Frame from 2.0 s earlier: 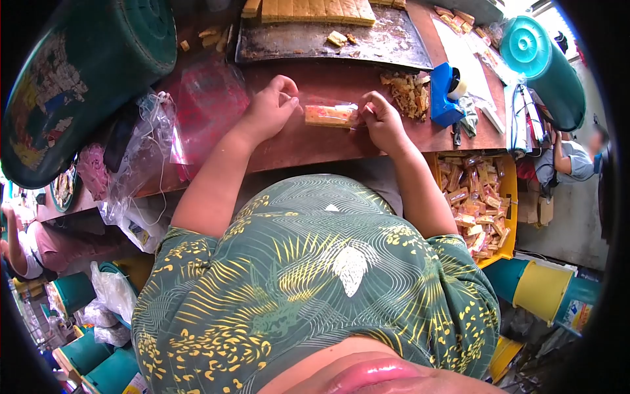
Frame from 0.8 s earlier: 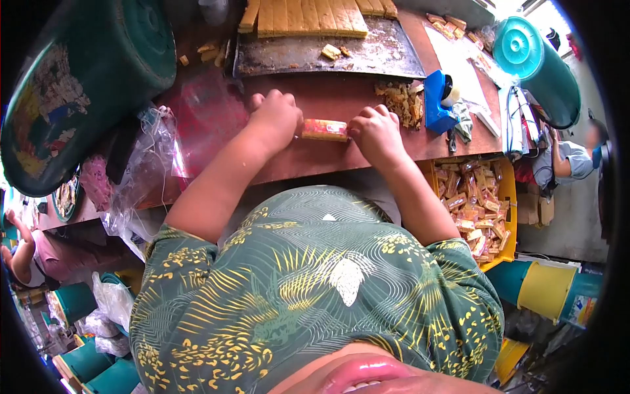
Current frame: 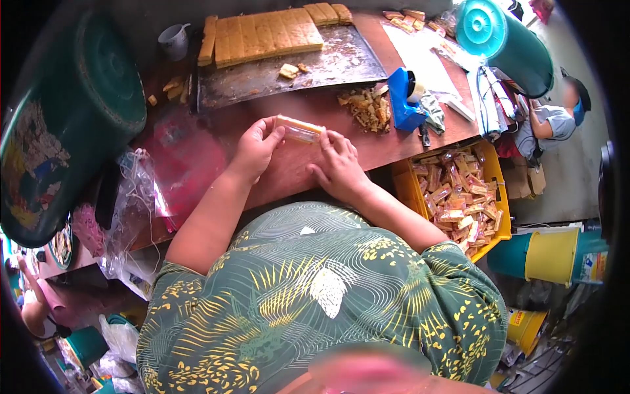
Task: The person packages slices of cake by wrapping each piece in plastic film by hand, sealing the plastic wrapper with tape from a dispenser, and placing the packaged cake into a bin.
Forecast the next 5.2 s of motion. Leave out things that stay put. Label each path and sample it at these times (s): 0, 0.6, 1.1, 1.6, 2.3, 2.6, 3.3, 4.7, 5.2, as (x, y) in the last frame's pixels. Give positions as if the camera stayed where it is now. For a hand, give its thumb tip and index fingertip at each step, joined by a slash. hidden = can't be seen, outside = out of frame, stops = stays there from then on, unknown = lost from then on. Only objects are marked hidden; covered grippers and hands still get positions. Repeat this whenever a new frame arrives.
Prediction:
cake slice in clear red-printed wrapper: (299, 129) (311, 149) (312, 149) (311, 149) (311, 151) (310, 148) (310, 153) hidden hidden
left hand: (283, 129)/(286, 121) (316, 171)/(307, 129) (314, 168)/(305, 129) (312, 166)/(305, 127) (302, 163)/(304, 130) (313, 167)/(303, 130) (297, 157)/(299, 138) (301, 118)/(295, 99) (300, 120)/(297, 104)
right hand: (312, 165)/(323, 129) (329, 153)/(328, 144) (418, 94)/(416, 99) (345, 154)/(348, 153) (309, 144)/(317, 138) (346, 128)/(343, 120) (419, 97)/(415, 102) (384, 16)/(395, 7) (294, 1)/(312, 3)

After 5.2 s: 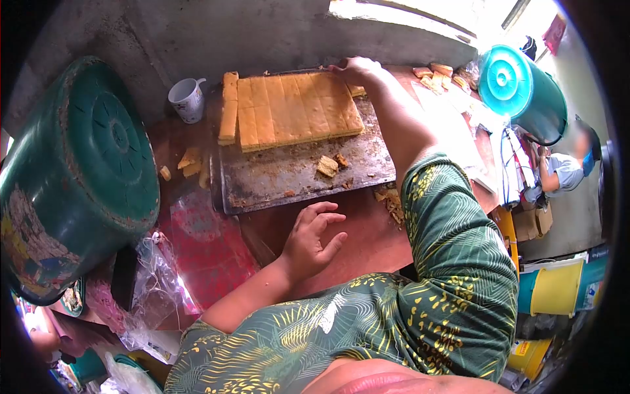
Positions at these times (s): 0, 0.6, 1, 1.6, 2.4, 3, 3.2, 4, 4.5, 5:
yellow cake slice: (370, 89) (376, 98) (383, 100) (413, 224) (404, 225) (404, 228) (405, 229) (405, 240) (331, 281) (339, 301)
clear red-printed plastic film: hidden hidden hidden hidden (222, 264) (219, 255) (219, 256) (336, 269) (322, 262) (327, 264)
left hand: (343, 237)/(340, 218) (346, 239)/(344, 224) (348, 239)/(348, 231) (269, 254)/(256, 238) (229, 264)/(225, 263) (214, 257)/(211, 257) (218, 263)/(217, 262) (341, 283)/(340, 255) (310, 281)/(291, 244) (304, 250)/(291, 229)
right hand: (327, 66)/(345, 66) (377, 113)/(381, 90) (388, 107)/(392, 93) (421, 226)/(406, 214) (414, 222)/(401, 209) (414, 221)/(401, 209) (415, 223)/(403, 209) (407, 230)/(400, 208) (332, 265)/(324, 240) (343, 301)/(338, 292)

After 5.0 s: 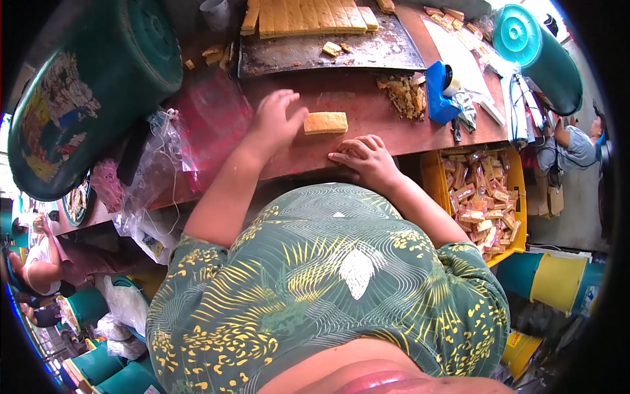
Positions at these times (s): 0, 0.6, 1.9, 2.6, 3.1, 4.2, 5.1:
yellow cake slice: (326, 123) (326, 123) (331, 133) (331, 131) (353, 120) (354, 131) (422, 48)
clear red-printed plastic film: (326, 128) (334, 119) (332, 133) (331, 132) (349, 122) (350, 132) (421, 52)
left hand: (305, 112)/(295, 95) (328, 119)/(334, 96) (297, 133)/(290, 130) (306, 137)/(304, 125) (333, 129)/(342, 106) (350, 150)/(350, 114) (257, 98)/(253, 83)
right hand: (340, 175)/(335, 160) (351, 124)/(353, 114) (360, 136)/(368, 131) (356, 137)/(356, 135) (357, 142)/(351, 131) (429, 119)/(428, 123) (429, 68)/(437, 49)

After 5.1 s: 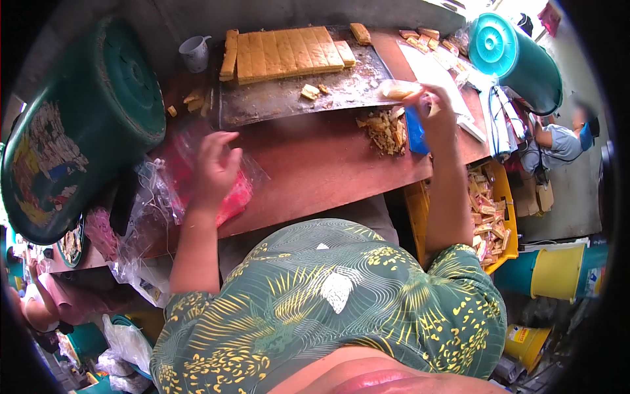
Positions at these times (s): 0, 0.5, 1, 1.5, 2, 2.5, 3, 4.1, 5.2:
yellow cake slice: (345, 53) (346, 53) (349, 44) (384, 119) (305, 162) (314, 178) stops
clear red-printed plastic film: hidden (210, 173) (213, 181) (319, 154) (302, 177) (303, 180) (311, 174) (308, 178) (313, 180)
left hand: (240, 153)/(235, 137) (220, 171)/(208, 172) (207, 164)/(206, 164) (333, 195)/(332, 169) (298, 194)/(280, 158) (295, 166)/(280, 146) (304, 143)/(297, 136) (286, 181)/(284, 176) (302, 134)/(303, 130)
right hand: (407, 106)/(414, 85) (350, 64)/(347, 42) (349, 50)/(356, 38) (399, 122)/(383, 113) (315, 172)/(309, 148) (322, 220)/(309, 198) (339, 219)/(321, 204) (331, 204)/(329, 200) (345, 209)/(338, 191)

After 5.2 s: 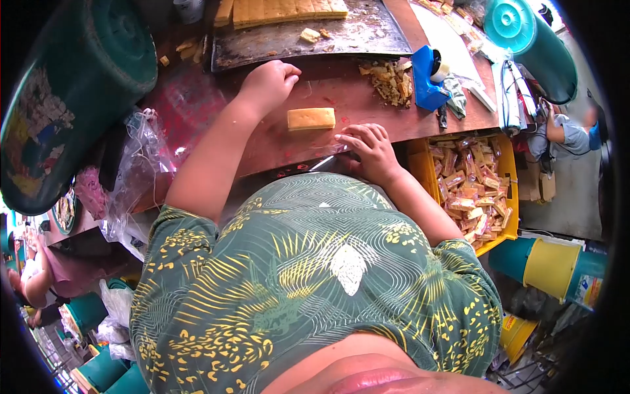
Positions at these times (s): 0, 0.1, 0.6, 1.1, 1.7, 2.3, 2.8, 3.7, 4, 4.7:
yellow cake slice: (311, 119) (311, 119) (311, 119) (311, 119) (311, 119) (314, 122) (311, 119) (310, 120) (309, 121) (323, 111)
clear red-printed plastic film: (309, 125) (308, 126) (311, 124) (309, 120) (311, 110) (314, 119) (313, 118) (310, 120) (310, 121) (323, 111)
left hand: (300, 77)/(301, 73) (301, 82)/(304, 78) (322, 85)/(335, 75) (303, 85)/(296, 77) (309, 91)/(308, 79) (309, 114)/(320, 79) (279, 110)/(287, 104) (275, 127)/(277, 117) (276, 129)/(277, 126) (307, 118)/(317, 98)
right hand: (343, 158)/(336, 137) (342, 157)/(334, 136) (341, 157)/(335, 140) (339, 139)/(339, 131) (338, 128)/(339, 121) (328, 121)/(330, 110) (344, 109)/(342, 112) (347, 123)/(342, 118) (345, 122)/(341, 118) (338, 133)/(328, 120)

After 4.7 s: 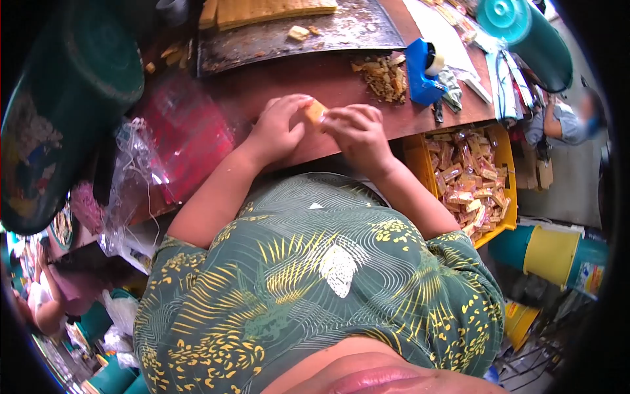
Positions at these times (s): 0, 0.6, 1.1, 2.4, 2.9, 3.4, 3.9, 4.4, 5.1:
left hand: (299, 120)/(308, 99) (319, 142)/(314, 103) stops
right hand: (332, 135)/(321, 122) (453, 80)/(453, 65) (441, 51)/(439, 43) (436, 65)/(441, 49) (440, 63)/(441, 61) (440, 100)/(442, 98) (437, 109)/(440, 108) (439, 102)/(441, 99) (435, 91)/(441, 86)

